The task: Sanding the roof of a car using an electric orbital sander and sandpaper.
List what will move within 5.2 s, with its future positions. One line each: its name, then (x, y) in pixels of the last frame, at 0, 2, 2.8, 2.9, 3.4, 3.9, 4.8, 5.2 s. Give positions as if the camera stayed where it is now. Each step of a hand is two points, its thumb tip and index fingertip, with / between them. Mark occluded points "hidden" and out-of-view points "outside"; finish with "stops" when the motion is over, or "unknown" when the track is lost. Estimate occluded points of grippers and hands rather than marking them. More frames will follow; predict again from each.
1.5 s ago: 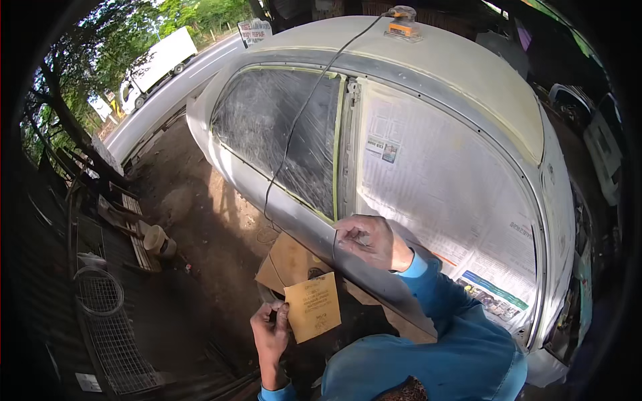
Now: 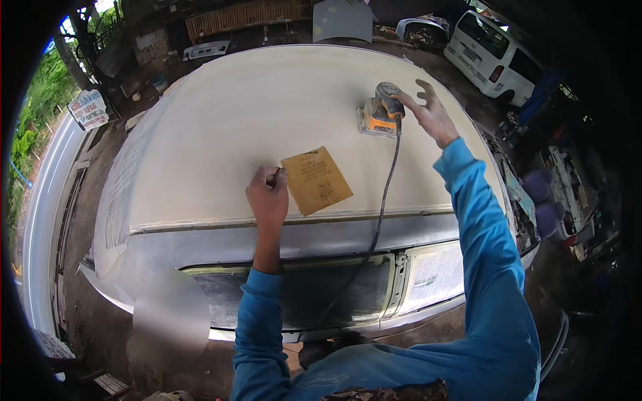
orange and grey electric sander: (382, 110) (383, 117) (388, 119) (402, 118) (396, 117) (409, 117) (380, 126) (383, 126)
black sandpaper sheet with tan printed back: (316, 180) (313, 164) stops
left hand: (280, 170)/(278, 171) (377, 146)/(361, 132) (388, 148)/(368, 134) (394, 148)/(375, 137) (390, 148)/(373, 132) (394, 139)/(375, 107) (395, 107)/(393, 104) (395, 114)/(390, 105)
right hand: (398, 96)/(419, 82) (390, 123)/(403, 105) (396, 120)/(406, 104) (403, 120)/(413, 104) (404, 117)/(413, 102) (406, 119)/(419, 109) (389, 140)/(394, 134) (380, 144)/(391, 134)

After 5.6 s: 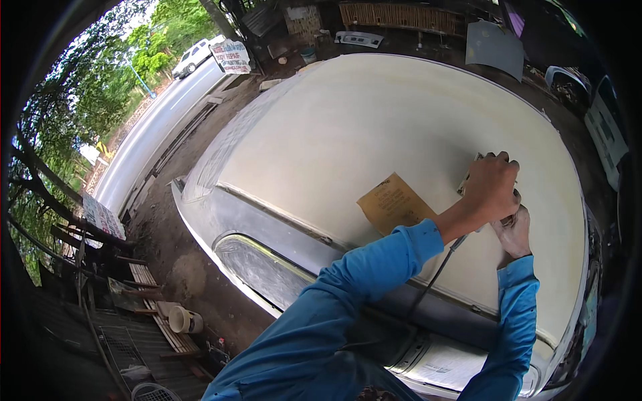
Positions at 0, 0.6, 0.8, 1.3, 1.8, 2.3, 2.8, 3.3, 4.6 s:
orange and grey electric sander: (483, 188) (495, 189) (488, 185) (491, 184) (482, 182) (486, 195) (489, 193) (490, 188) (323, 196)
worn tan sandpaper sheet: (514, 265) (514, 265) (514, 265) (514, 265) (514, 265) (514, 265) (514, 265) (514, 265) outside
left hand: (508, 191)/(504, 179) (511, 185)/(506, 175) (513, 189)/(509, 179) (521, 189)/(520, 181) (515, 188)/(512, 176) (500, 187)/(501, 175) (502, 188)/(502, 176) (493, 193)/(494, 170) (314, 211)/(293, 163)
right hand: (488, 211)/(494, 202) (484, 212)/(498, 217) (487, 218)/(498, 210) (497, 215)/(506, 199) (517, 219)/(532, 198) (498, 207)/(510, 182) (504, 190)/(508, 182) (525, 200)/(519, 190) (508, 386)/(521, 384)

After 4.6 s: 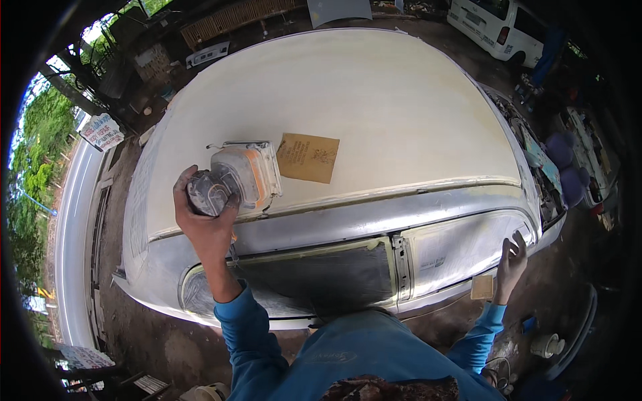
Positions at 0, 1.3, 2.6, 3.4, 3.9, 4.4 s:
orange and grey electric sander: (233, 180) (286, 186) (293, 198) (299, 197) (299, 203) (299, 203)
black sandpaper sheet with tan printed back: (307, 157) (330, 114) (314, 115) (326, 120) (318, 123) (319, 123)
left hand: (232, 197)/(195, 168) (292, 214)/(256, 192) (312, 228)/(272, 220) (315, 226)/(281, 216) (314, 230)/(278, 218) (313, 231)/(276, 217)
right hand: (504, 239)/(514, 231) (377, 120)/(368, 106) (348, 147)/(397, 102) (342, 155)/(366, 107) (337, 158)/(342, 125) (330, 179)/(334, 142)

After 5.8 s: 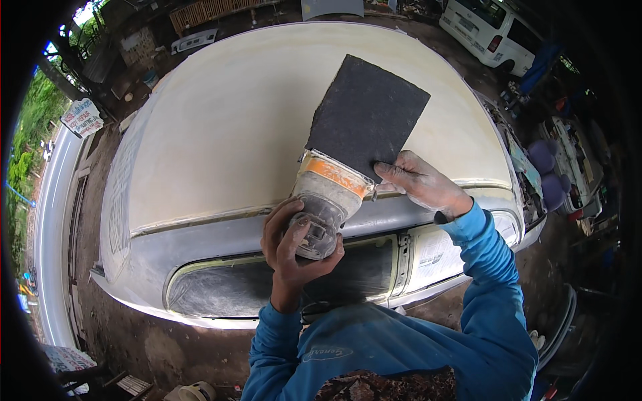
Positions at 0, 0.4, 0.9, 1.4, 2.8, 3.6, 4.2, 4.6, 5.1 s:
orange and grey electric sander: hidden (330, 203) (331, 203) (327, 202) (321, 209) (317, 206) (310, 202) (299, 172) (318, 161)
black sandpaper sheet with tan printed back: (366, 115) (370, 119) (371, 119) (365, 120) (355, 135) (353, 131) (353, 134) (324, 140) (310, 126)
right hand: (373, 168)/(377, 185) (377, 171)/(372, 182) (375, 175)/(368, 183) (370, 185)/(360, 180) (355, 210)/(347, 190) (351, 207)/(348, 174) (386, 142)/(379, 123) (340, 191)/(339, 161) (338, 150)/(322, 122)

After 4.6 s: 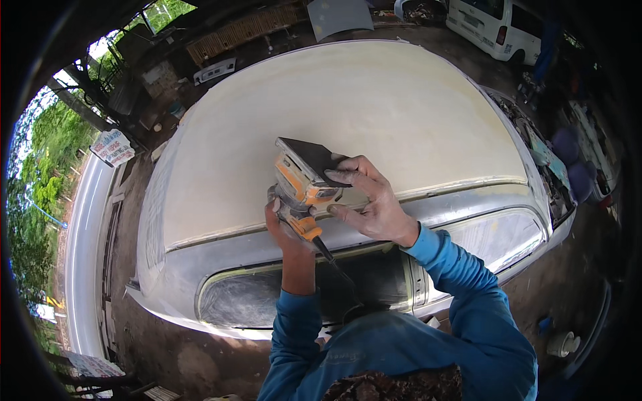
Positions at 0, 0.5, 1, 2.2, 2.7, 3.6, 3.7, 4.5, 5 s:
orange and grey electric sander: (303, 188) (320, 177) (307, 168) (317, 179) (312, 185) (326, 171) (322, 173) (381, 96) (380, 98)
black sandpaper sheet with tan printed back: (316, 158) (307, 147) (343, 181) (323, 214) (311, 221) (316, 204) (314, 204) (353, 113) (356, 117)
left hand: (270, 200)/(284, 186) (295, 195)/(324, 179) (291, 161)/(279, 159) (314, 221)/(303, 217) (307, 217)/(288, 213) (307, 201)/(290, 195) (306, 200)/(289, 193) (334, 103)/(333, 101) (330, 105)/(332, 104)
right hand: (335, 201)/(329, 175) (333, 166)/(316, 143) (341, 168)/(352, 169) (349, 206)/(354, 198) (336, 203)/(345, 213) (332, 181)/(318, 135) (332, 179)/(316, 137) (395, 91)/(398, 79) (397, 94)/(397, 76)

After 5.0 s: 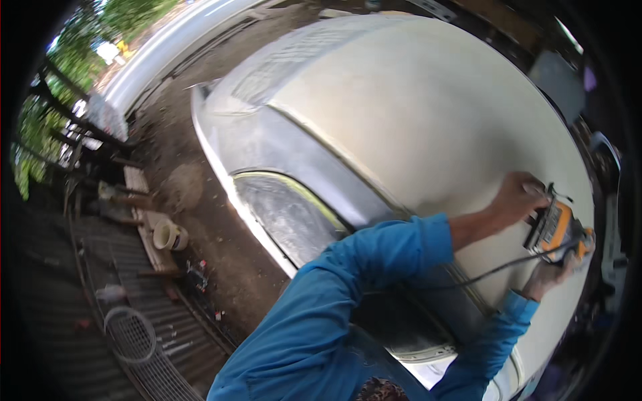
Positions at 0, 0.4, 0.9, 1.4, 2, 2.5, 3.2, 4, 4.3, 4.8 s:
orange and grey electric sander: (558, 231) (554, 243) (555, 243) (554, 243) (551, 244) (554, 243) (550, 239) stops
black sandpaper sheet with tan printed back: (537, 223) (526, 223) (522, 218) (526, 223) (524, 225) (528, 221) (523, 219) stops
left hand: (544, 199)/(541, 194) (539, 199)/(534, 198) (533, 192)/(530, 195) (539, 201)/(537, 199) (536, 201)/(532, 195) (538, 205)/(535, 197) (532, 202)/(530, 192) stops
right hand: (569, 253)/(578, 235) (563, 262)/(572, 237) (561, 263)/(573, 237) (560, 262)/(577, 240) (552, 265)/(578, 244) (552, 260)/(581, 243) (552, 254)/(580, 237) stops

